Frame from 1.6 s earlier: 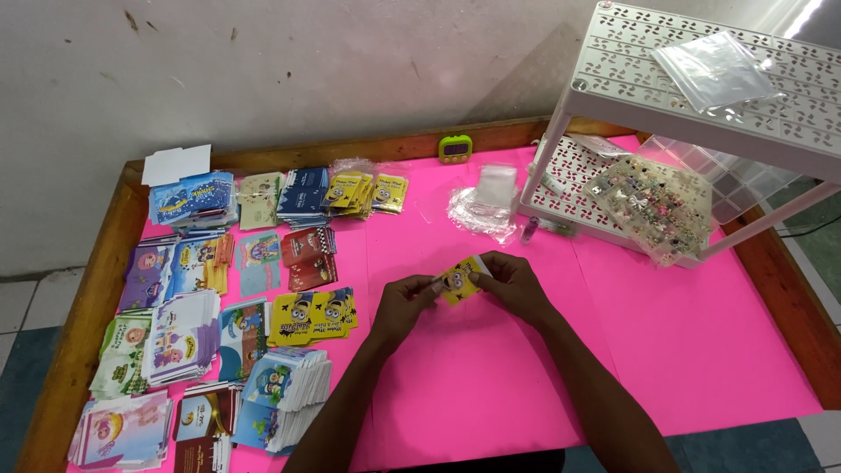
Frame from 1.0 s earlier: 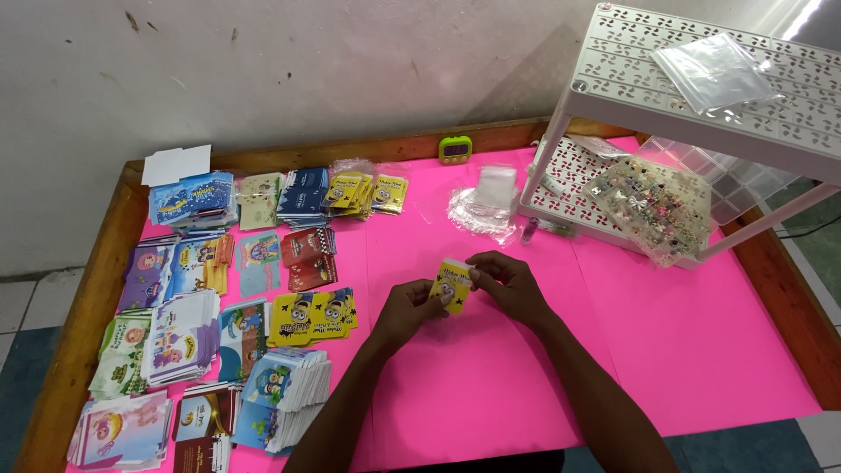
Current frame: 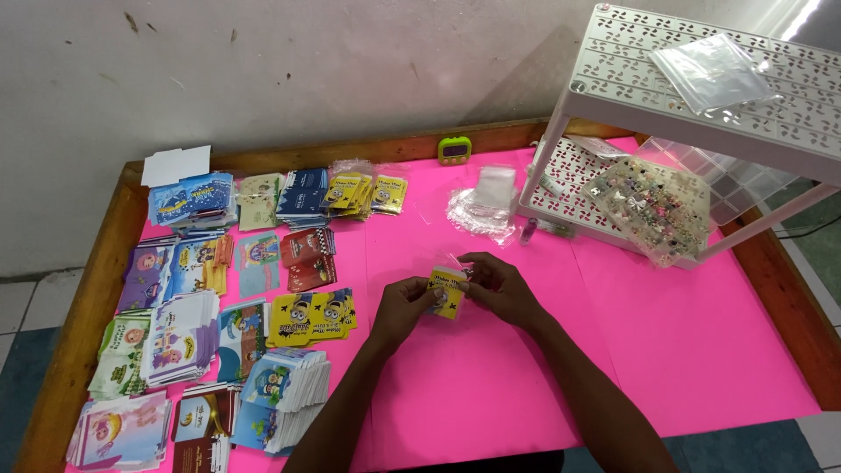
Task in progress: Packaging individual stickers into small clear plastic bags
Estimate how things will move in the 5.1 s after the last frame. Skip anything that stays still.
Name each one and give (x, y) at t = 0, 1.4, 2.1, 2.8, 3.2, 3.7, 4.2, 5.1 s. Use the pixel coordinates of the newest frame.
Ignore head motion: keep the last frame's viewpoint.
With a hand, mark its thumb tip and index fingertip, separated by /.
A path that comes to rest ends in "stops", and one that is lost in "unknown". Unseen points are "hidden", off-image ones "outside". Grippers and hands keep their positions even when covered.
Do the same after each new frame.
yellow cartoon envelope in a clear plastic bag: (447, 292) (450, 279) (425, 239) (392, 186) stops
left hand: (441, 292)/(443, 289) (438, 288)/(437, 276) (411, 259)/(405, 244) (394, 200)/(386, 190) (424, 214)/(408, 211) (414, 248)/(404, 246) (356, 331)/(332, 317) (342, 331)/(334, 334)
right hand: (462, 289)/(460, 260) (467, 275)/(476, 246) (468, 273)/(475, 247) (465, 272)/(463, 266) (465, 274)/(462, 268) (465, 274)/(461, 268) (462, 278)/(458, 273) (462, 280)/(458, 275)

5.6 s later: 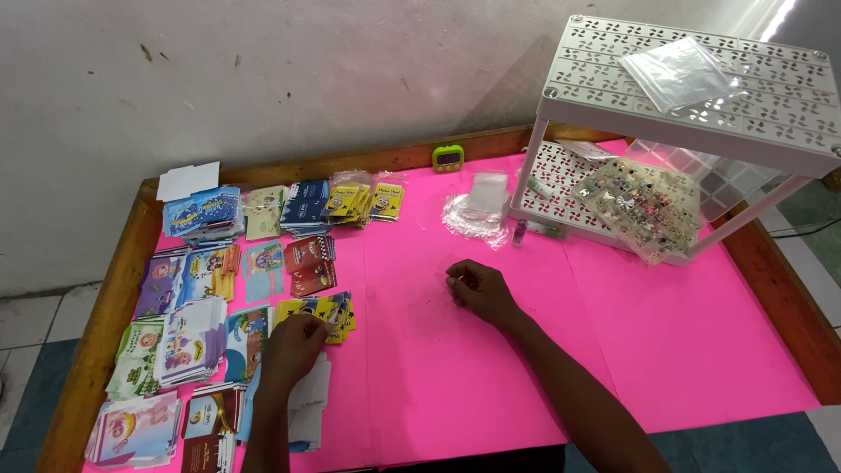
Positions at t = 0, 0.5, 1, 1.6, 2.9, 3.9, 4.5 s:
yellow cartoon envelope blank with white back: (314, 315) (345, 301) (427, 288) (430, 284) (426, 287) stops
small glue stick: (519, 233) (519, 233) (519, 233) (519, 233) (455, 263) (441, 286) (448, 279)
left hand: (328, 327)/(324, 337) (333, 301)/(344, 314) (392, 262)/(400, 268) (432, 292)/(431, 276) (428, 300)/(429, 283) (423, 293)/(428, 283) (422, 293)/(427, 283)
right hand: (450, 284)/(447, 280) (451, 279)/(449, 275) (448, 290)/(449, 271) (452, 289)/(449, 278) (450, 272)/(454, 254) (441, 302)/(438, 284) (450, 297)/(447, 278)

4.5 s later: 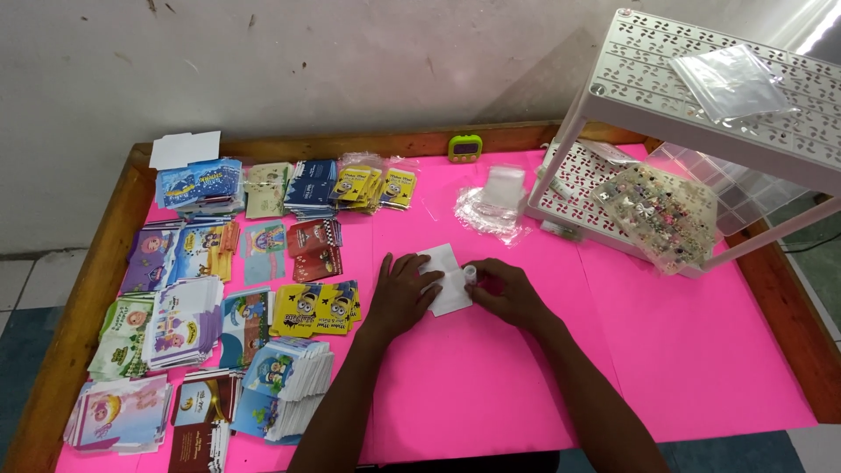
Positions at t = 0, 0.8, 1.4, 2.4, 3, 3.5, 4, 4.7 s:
yellow cartoon envelope blank with white back: (440, 281) (436, 280) (440, 281) (442, 283) (474, 306) (473, 299) (445, 280) (444, 280)
small glue stick: (470, 276) (446, 297) (472, 266) (512, 248) (476, 253) (494, 249) (544, 228) (543, 233)
left hand: (436, 286)/(441, 276) (436, 290)/(441, 277) (436, 288)/(440, 277) (433, 281)/(434, 272) (467, 314)/(471, 301) (463, 311)/(466, 298) (441, 292)/(441, 278) (441, 292)/(440, 278)
right hand: (467, 293)/(466, 274) (447, 311)/(445, 291) (466, 277)/(469, 258) (508, 252)/(514, 244) (463, 263)/(470, 243) (487, 257)/(490, 243) (543, 235)/(559, 234) (530, 237)/(543, 235)

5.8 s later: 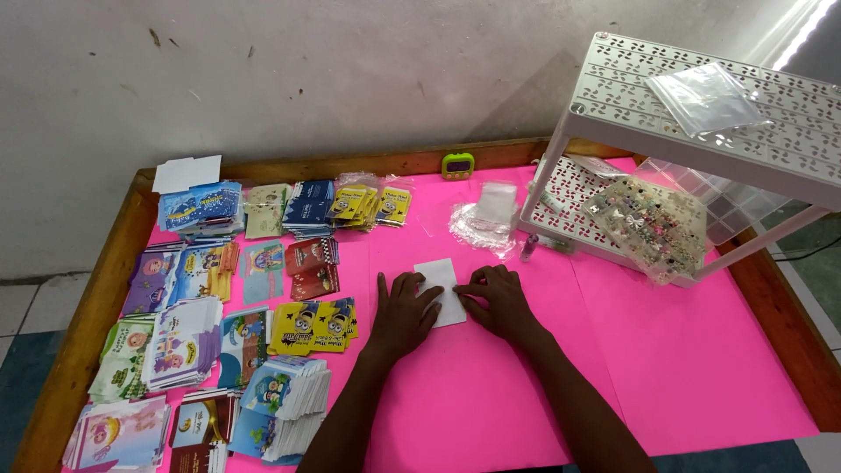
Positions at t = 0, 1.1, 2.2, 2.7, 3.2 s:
left hand: (436, 304)/(440, 289) (439, 314)/(442, 307) (441, 298)/(423, 265) stops

